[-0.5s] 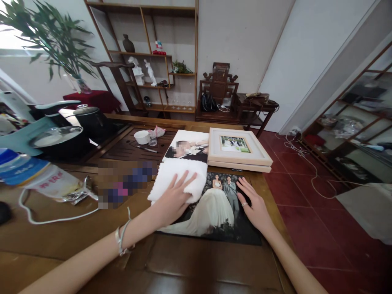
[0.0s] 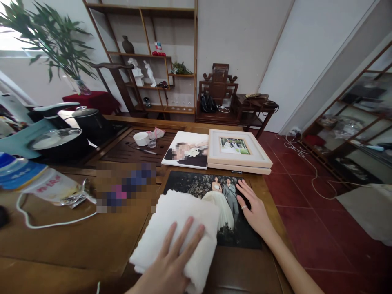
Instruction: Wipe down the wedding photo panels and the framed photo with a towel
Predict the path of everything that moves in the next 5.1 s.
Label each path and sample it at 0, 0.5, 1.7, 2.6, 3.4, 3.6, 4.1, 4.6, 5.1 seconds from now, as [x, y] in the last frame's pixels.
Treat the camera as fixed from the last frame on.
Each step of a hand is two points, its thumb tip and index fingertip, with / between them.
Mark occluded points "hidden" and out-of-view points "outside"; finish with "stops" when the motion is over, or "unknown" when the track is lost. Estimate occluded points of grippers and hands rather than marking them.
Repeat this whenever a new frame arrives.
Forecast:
folded white towel: [178, 237] [181, 179] [207, 229] [212, 229] [163, 231] [166, 202] [182, 219] [179, 186] [189, 200]
left hand: [193, 268]/[200, 247] [191, 195]/[194, 196] [226, 265]/[228, 245] [229, 270]/[229, 261] [171, 265]/[175, 265] [178, 221]/[177, 230] [194, 258]/[191, 259] [194, 202]/[197, 200] [207, 225]/[210, 220]

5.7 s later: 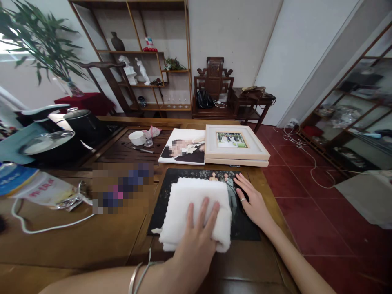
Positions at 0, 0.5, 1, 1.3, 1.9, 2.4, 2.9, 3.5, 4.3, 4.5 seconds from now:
folded white towel: [197, 214] [193, 186] [199, 209] [195, 192] [198, 198] [196, 203] [197, 188] [207, 189] [213, 186] [213, 184]
left hand: [219, 243]/[217, 238] [208, 208]/[211, 204] [216, 241]/[218, 236] [208, 213]/[212, 210] [213, 227]/[215, 225] [213, 233]/[214, 227] [214, 211]/[214, 206] [224, 215]/[225, 209] [228, 210]/[230, 200] [227, 206]/[229, 197]

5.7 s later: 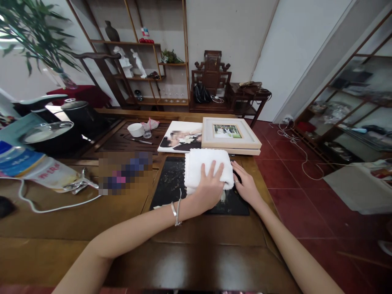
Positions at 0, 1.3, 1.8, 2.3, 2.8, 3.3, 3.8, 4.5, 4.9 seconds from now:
folded white towel: [208, 170] [209, 171] [209, 171] [209, 170] [208, 168] [208, 166] [197, 206] [168, 184] [173, 170]

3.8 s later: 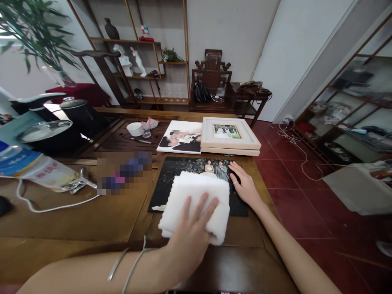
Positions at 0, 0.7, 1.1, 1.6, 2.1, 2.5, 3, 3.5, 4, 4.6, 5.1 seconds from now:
folded white towel: [196, 207] [167, 184] [172, 170] [166, 170] [161, 197] [168, 168] [165, 191] [167, 172] [166, 172] [169, 168] [171, 183]
left hand: [211, 240]/[211, 235] [176, 203]/[178, 209] [181, 186]/[181, 189] [174, 187]/[173, 191] [171, 219]/[169, 229] [179, 183]/[177, 187] [177, 212]/[176, 216] [182, 185]/[182, 186] [179, 187]/[179, 189] [184, 181]/[184, 182] [182, 203]/[182, 209]

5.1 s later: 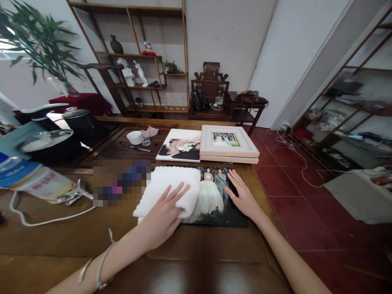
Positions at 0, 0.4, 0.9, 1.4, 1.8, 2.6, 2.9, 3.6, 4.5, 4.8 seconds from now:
folded white towel: [170, 193] [172, 176] [177, 207] [186, 180] [196, 204] [211, 206] [204, 187] [173, 189] [173, 201] [164, 189]
left hand: [181, 214]/[181, 220] [185, 191]/[183, 194] [193, 230]/[195, 225] [200, 196]/[202, 193] [212, 229]/[213, 220] [229, 232]/[230, 220] [221, 207]/[221, 201] [189, 205]/[192, 204] [188, 218]/[190, 221] [181, 200]/[184, 198]
right hand: [226, 188]/[226, 172] [226, 188]/[226, 172] [226, 188]/[226, 172] [225, 188]/[226, 172] [227, 186]/[225, 172] [234, 181]/[227, 174] [230, 185]/[226, 172] [225, 189]/[225, 173] [221, 193]/[220, 178] [223, 191]/[220, 179]

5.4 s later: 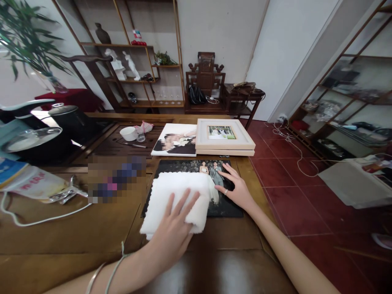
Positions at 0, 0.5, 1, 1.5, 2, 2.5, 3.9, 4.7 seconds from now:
folded white towel: [176, 203] [163, 193] [166, 177] [162, 212] [163, 178] [177, 185] [199, 199] [192, 213]
left hand: [191, 229]/[192, 233] [173, 214]/[175, 222] [179, 191]/[180, 194] [173, 239]/[177, 243] [178, 193]/[178, 195] [190, 203]/[193, 201] [217, 224]/[216, 215] [210, 245]/[209, 238]

